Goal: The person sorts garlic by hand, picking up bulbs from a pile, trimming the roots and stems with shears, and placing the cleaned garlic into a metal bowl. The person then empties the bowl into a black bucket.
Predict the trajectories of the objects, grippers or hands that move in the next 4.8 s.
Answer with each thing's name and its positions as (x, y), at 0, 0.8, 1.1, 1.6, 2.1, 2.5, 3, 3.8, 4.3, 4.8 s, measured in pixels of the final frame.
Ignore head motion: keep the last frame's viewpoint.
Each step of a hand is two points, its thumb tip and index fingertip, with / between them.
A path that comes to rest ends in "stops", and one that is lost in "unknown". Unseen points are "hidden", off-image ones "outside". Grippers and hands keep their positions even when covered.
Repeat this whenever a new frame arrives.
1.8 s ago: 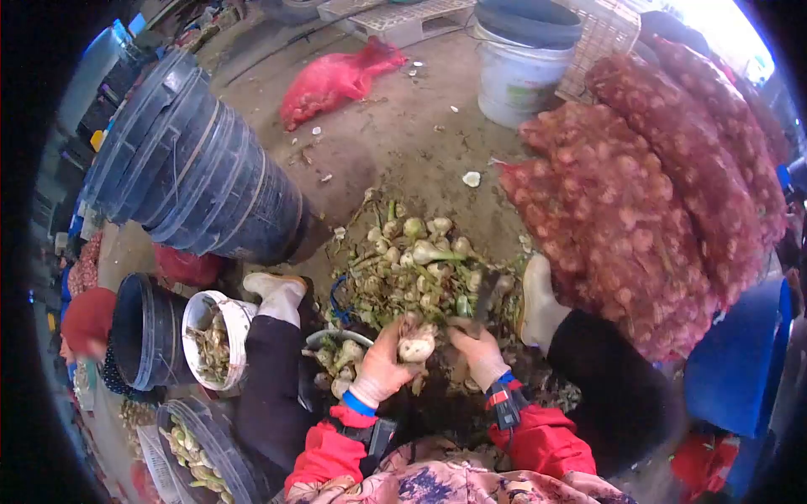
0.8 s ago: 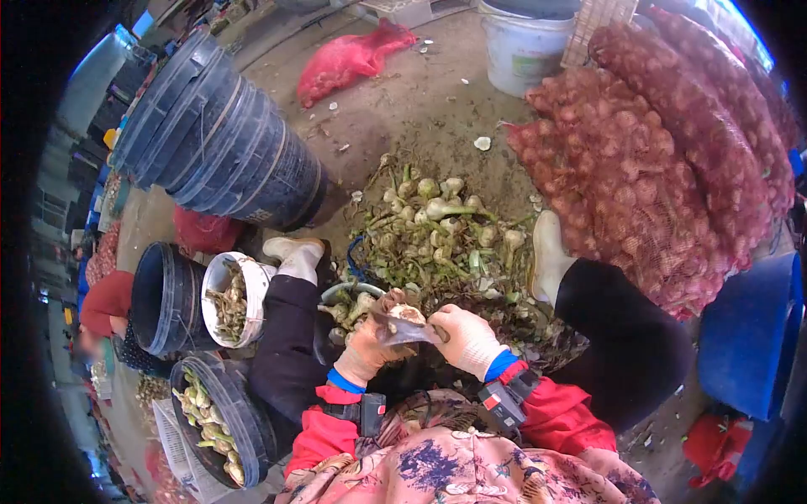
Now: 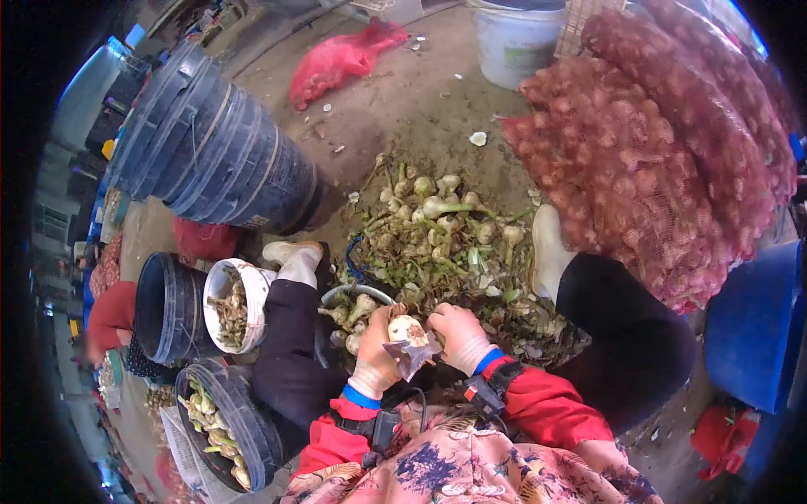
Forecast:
trimming knife with wide blade: (416, 353) (419, 318) (466, 314) (436, 285) (428, 330) (412, 324) (402, 348) (413, 312) (462, 281) (471, 262)
garlic bulb with stem: (406, 331) (343, 306) (339, 310) hidden hidden hidden hidden hidden hidden hidden
garlic bulb with stem: hidden hidden hidden (365, 307) (368, 288) (387, 315) (386, 336) (336, 319) hidden hidden
left hand: (387, 308)/(406, 311) (337, 317)/(346, 297) (335, 323)/(349, 296) (381, 321)/(367, 304) (371, 287)/(379, 277) (411, 345)/(387, 291) (400, 347)/(387, 314) (336, 330)/(343, 306) (356, 288)/(337, 269) (383, 246)/(382, 240)
right hand: (441, 342)/(435, 329) (419, 326)/(422, 318) (462, 326)/(465, 313) (420, 307)/(422, 288) (410, 359)/(395, 338) (430, 332)/(422, 320) (430, 340)/(424, 334) (421, 328)/(419, 314) (442, 312)/(445, 299) (432, 289)/(435, 277)

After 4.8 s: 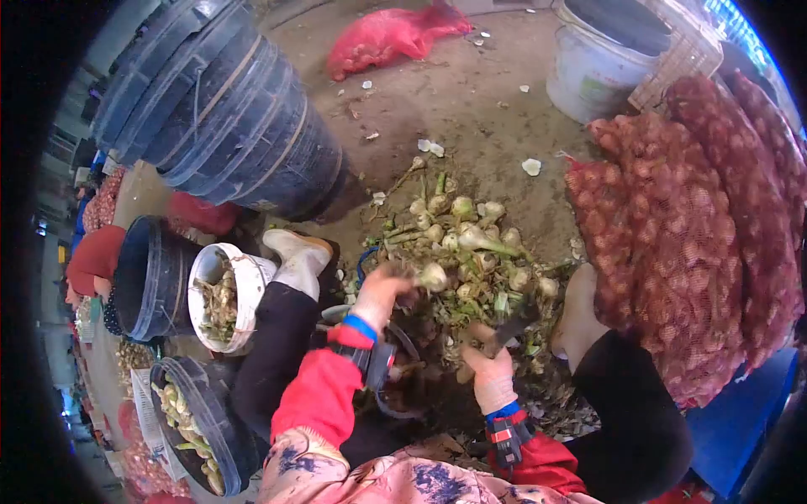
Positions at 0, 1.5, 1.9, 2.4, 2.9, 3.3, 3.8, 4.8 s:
trimming knife with wide blade: (511, 328) (500, 337) (404, 407) (510, 333) (519, 326) (442, 388) (373, 428) (367, 399)
garlic bulb with stem: (431, 277) (365, 415) (355, 399) hidden hidden hidden hidden hidden
garlic bulb with stem: hidden hidden hidden hidden (430, 287) (401, 387) (363, 429) (318, 400)
left hand: (412, 282)/(409, 269) (383, 442)/(365, 388) (364, 409)/(360, 381) (390, 362)/(373, 333) (426, 287)/(416, 276) (419, 414)/(408, 365) (365, 432)/(365, 412) (331, 419)/(328, 391)
right hand: (461, 348)/(466, 333) (482, 356)/(483, 345) (413, 411)/(412, 402) (478, 360)/(482, 352) (477, 345)/(483, 333) (415, 404)/(415, 389) (407, 428)/(403, 420) (385, 396)/(381, 383)

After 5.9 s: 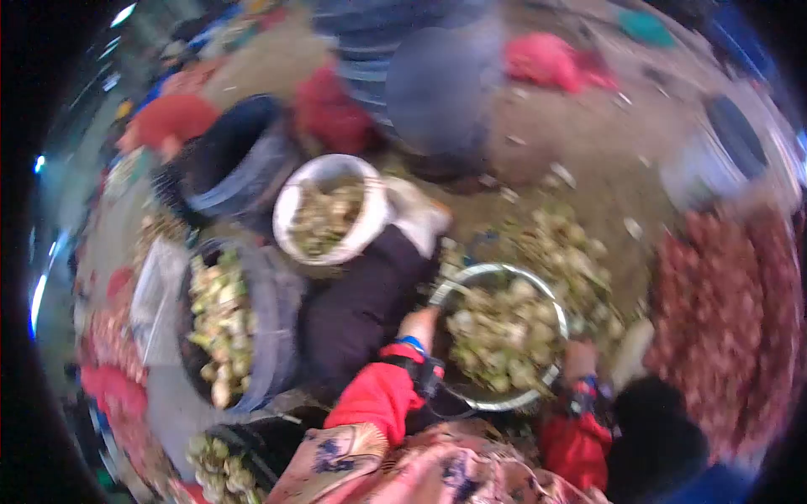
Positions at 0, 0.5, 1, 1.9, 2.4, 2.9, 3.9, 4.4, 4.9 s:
trimming knife with wide blade: hidden (595, 116) (202, 346) (602, 287) (616, 343) (629, 348) (650, 356) (631, 341) (596, 348)
metal bowl: (497, 336) (353, 219) (164, 330) (267, 192) (507, 298) (481, 332) (463, 335) stops
garlic bulb with stem: hidden hidden hidden hidden hidden hidden hidden (547, 287) (569, 347)
left hand: (441, 321)/(439, 317) (240, 244)/(244, 223) (139, 353)/(151, 332) (180, 331)/(164, 320) (254, 358)/(241, 327) (196, 282)/(189, 263) (538, 355)/(526, 354) (551, 298)/(543, 276) (567, 374)/(570, 324)
right hand: (566, 353)/(565, 344) (504, 224)/(487, 200) (202, 318)/(189, 320) (425, 285)/(434, 251) (558, 353)/(567, 344) (539, 360)/(549, 343) (608, 364)/(606, 351) (598, 348)/(595, 341) (559, 373)/(560, 354)

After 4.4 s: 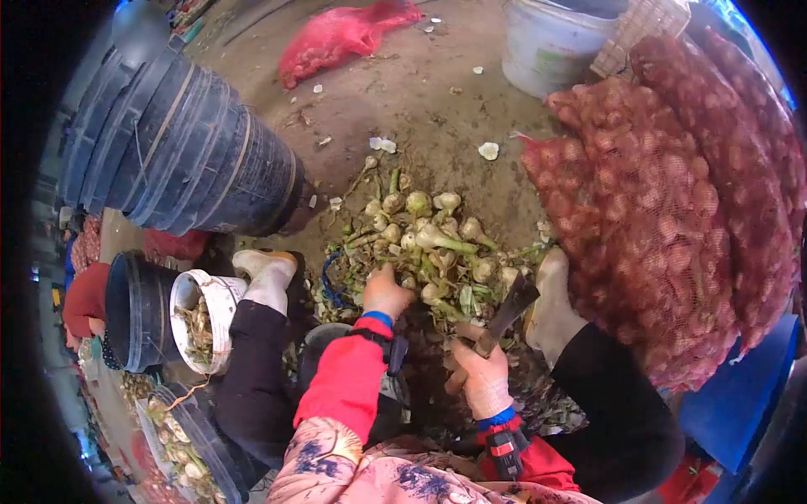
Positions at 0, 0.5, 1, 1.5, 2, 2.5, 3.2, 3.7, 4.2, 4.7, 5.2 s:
trimming knife with wide blade: (508, 311) (440, 357) (373, 421) (372, 433) (377, 431) (413, 402) (556, 344) (517, 324) (424, 387) (367, 424) (476, 347)
garlic bulb with stem: (403, 282) (393, 376) (364, 409) (365, 419) (372, 420) (318, 402) hidden hidden hidden hidden hidden
garlic bulb with stem: hidden hidden hidden hidden hidden hidden hidden (416, 294) (377, 395) (370, 412) (350, 413)
left hand: (411, 292)/(395, 272) (401, 409)/(390, 347) (358, 410)/(363, 384) (381, 433)/(371, 397) (392, 443)/(380, 404) (326, 425)/(320, 382) (371, 383)/(355, 358) (422, 302)/(411, 289) (393, 417)/(385, 375) (393, 433)/(374, 391) (380, 430)/(349, 393)
right hand: (456, 345)/(459, 332) (403, 403)/(401, 379) (409, 420)/(402, 412) (414, 424)/(405, 412) (416, 417)/(408, 405) (419, 396)/(418, 387) (497, 361)/(504, 348) (467, 350)/(474, 335) (400, 417)/(390, 402) (407, 424)/(401, 416) (465, 366)/(466, 352)

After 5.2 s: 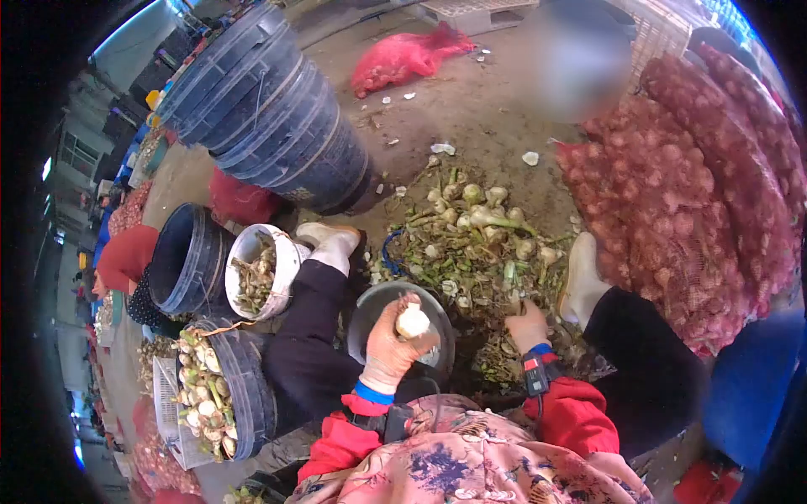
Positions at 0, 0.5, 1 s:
trimming knife with wide blade: (518, 302) (449, 333) (518, 285)
left hand: (438, 340)/(415, 303) (418, 316)/(413, 295) (422, 329)/(407, 306)
right hand: (508, 319)/(510, 308) (456, 326)/(454, 312) (493, 311)/(498, 304)

